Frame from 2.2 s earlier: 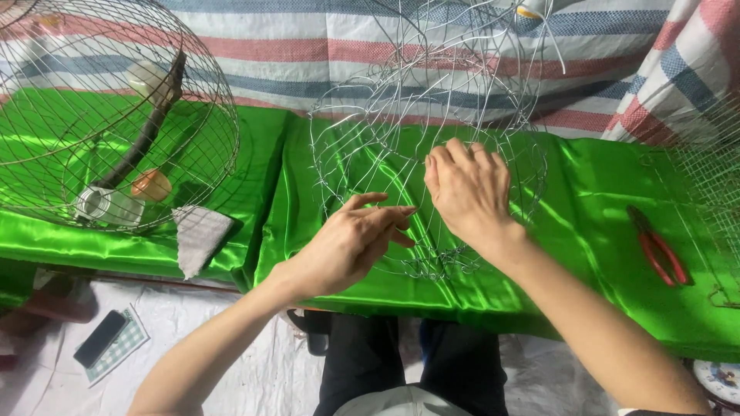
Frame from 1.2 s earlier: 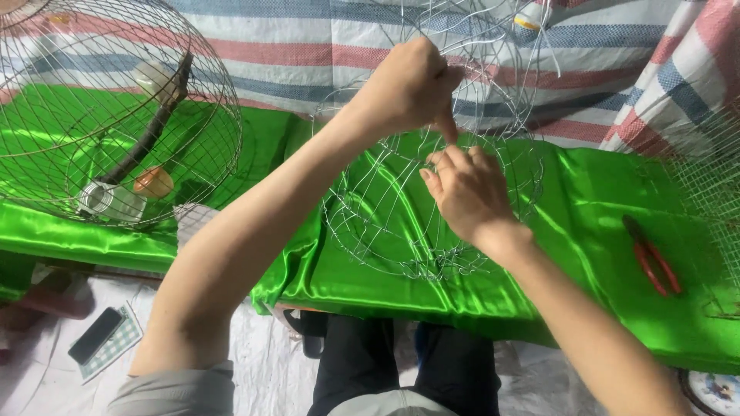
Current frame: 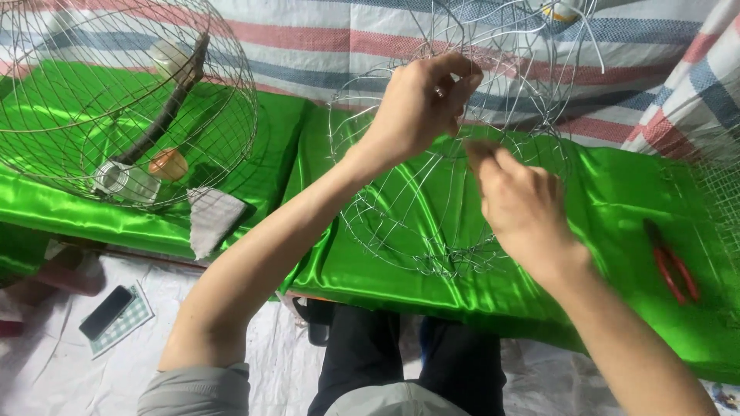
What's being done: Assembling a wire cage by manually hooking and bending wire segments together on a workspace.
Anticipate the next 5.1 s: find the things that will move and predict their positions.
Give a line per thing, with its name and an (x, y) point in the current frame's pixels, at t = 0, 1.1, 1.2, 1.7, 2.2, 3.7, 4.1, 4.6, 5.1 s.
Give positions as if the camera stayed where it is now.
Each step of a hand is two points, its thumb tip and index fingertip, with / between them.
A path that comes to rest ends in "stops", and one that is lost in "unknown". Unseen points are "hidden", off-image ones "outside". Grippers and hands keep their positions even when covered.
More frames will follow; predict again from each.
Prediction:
left hand: (475, 80)/(480, 78) (435, 167)/(440, 133) (435, 169)/(441, 138) (447, 167)/(448, 152) (436, 181)/(437, 171) (446, 147)/(459, 143) (445, 147)/(457, 141) (454, 151)/(463, 144) (454, 156)/(465, 142)
right hand: (475, 165)/(480, 162) (465, 148)/(460, 139) (466, 146)/(462, 134) (474, 139)/(462, 133) (462, 137)/(458, 133) (480, 99)/(470, 93) (481, 94)/(474, 85) (484, 84)/(471, 80) (485, 80)/(476, 71)

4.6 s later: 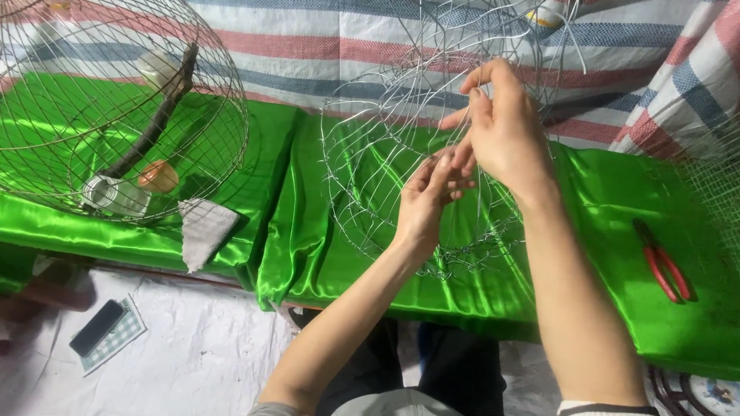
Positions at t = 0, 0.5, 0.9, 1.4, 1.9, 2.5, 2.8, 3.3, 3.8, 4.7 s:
left hand: (450, 159)/(458, 151) (450, 164)/(460, 149) (429, 184)/(452, 169) (360, 183)/(337, 146) (356, 184)/(326, 144) (300, 148)/(296, 135) (339, 116)/(318, 82) (335, 113)/(335, 93) (335, 124)/(332, 107) (338, 141)/(307, 123)
right hand: (478, 94)/(465, 90) (479, 90)/(469, 81) (515, 129)/(504, 103) (555, 153)/(569, 117) (555, 158)/(556, 128) (574, 160)/(568, 143) (556, 155)/(553, 139) (551, 156)/(544, 135) (549, 155)/(553, 130) (574, 173)/(574, 146)

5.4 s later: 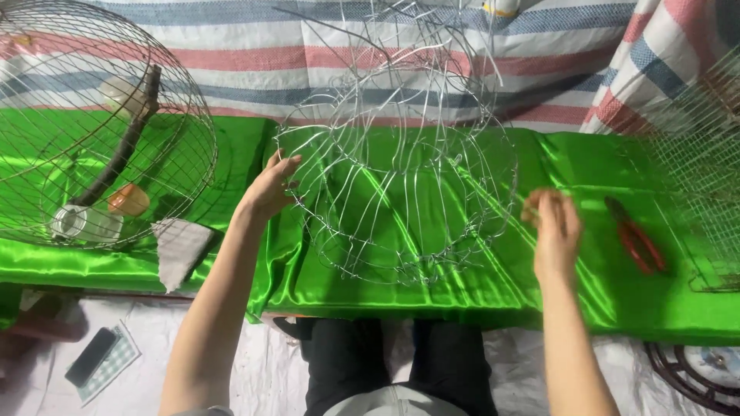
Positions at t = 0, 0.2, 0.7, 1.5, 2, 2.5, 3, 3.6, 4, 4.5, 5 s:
left hand: (303, 154)/(281, 152) (303, 152)/(282, 151) (301, 151)/(282, 150) (431, 261)/(446, 254) (482, 267)/(473, 253) (481, 256)/(467, 257) (493, 258)/(468, 261) (484, 253)/(469, 261) (487, 254)/(470, 259) (473, 238)/(473, 259) (483, 244)/(474, 256)
right hand: (545, 197)/(534, 194) (499, 264)/(487, 253) (486, 258)/(456, 265) (477, 273)/(465, 261) (487, 270)/(497, 245) (474, 279)/(469, 260) (469, 269)/(471, 265) (467, 267)/(468, 263) (470, 281)/(465, 266) (476, 300)/(475, 270) (463, 280)/(457, 266)

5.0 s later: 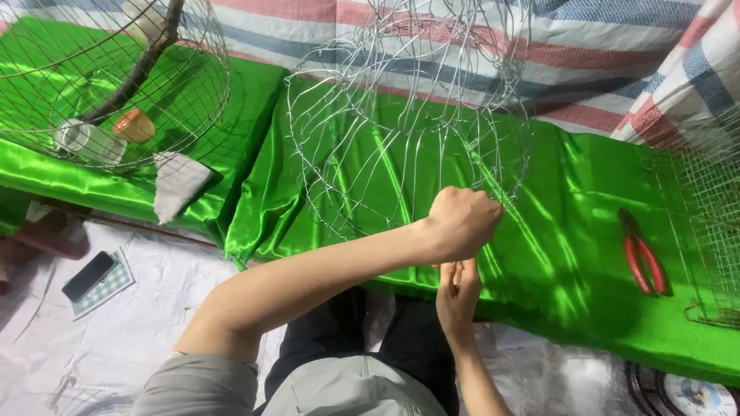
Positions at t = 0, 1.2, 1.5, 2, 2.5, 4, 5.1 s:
left hand: (479, 225)/(468, 235) (478, 225)/(468, 232) (478, 249)/(495, 218) (268, 105)/(253, 80) (266, 101)/(271, 92) (288, 95)/(286, 96) (282, 103)/(280, 109)
right hand: (451, 256)/(448, 242) (465, 254)/(445, 248) (490, 267)/(479, 251) (547, 181)/(568, 153) (549, 168)/(551, 149) (550, 138)/(527, 128) (531, 147)/(515, 144)

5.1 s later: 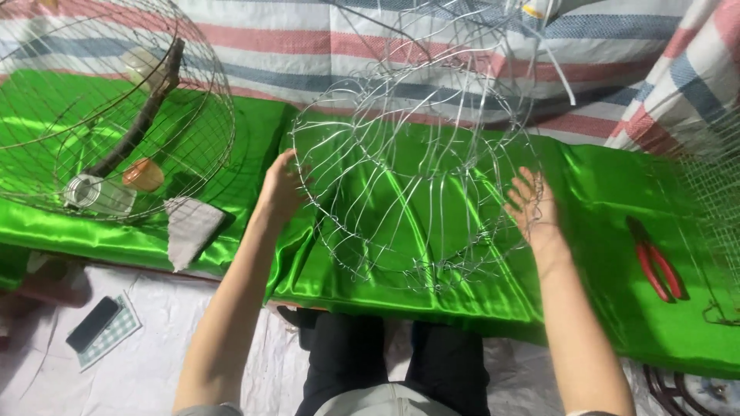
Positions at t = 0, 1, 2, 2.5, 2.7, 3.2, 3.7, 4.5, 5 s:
unfinished silver wire cage: (420, 155) (420, 165) (421, 161) (422, 168) (421, 157) (422, 153) (426, 149) (420, 131) (427, 132)
left hand: (295, 144)/(290, 147) (362, 285)/(357, 275) (364, 285)/(360, 281) (305, 171)/(293, 146) (315, 165)/(292, 127) (319, 164)/(284, 127) (316, 146)/(301, 112) (329, 90)/(331, 59) (308, 114)/(308, 97)
right hand: (542, 169)/(524, 165) (430, 312)/(421, 292) (424, 309)/(425, 284) (576, 149)/(604, 117) (537, 148)/(571, 103) (531, 159)/(534, 97) (537, 155)/(528, 99) (509, 150)/(526, 93) (550, 210)/(548, 191)

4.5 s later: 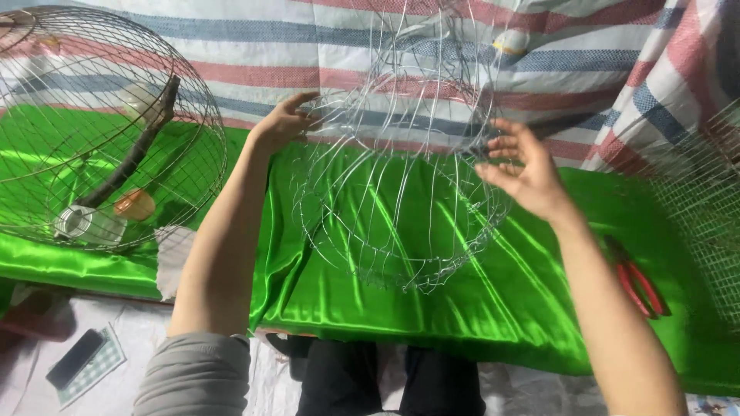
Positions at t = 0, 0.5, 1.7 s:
left hand: (317, 120)/(319, 91) (295, 142)/(295, 126) (422, 294)/(425, 282)
right hand: (483, 172)/(495, 120) (522, 226)/(519, 208) (422, 293)/(421, 278)

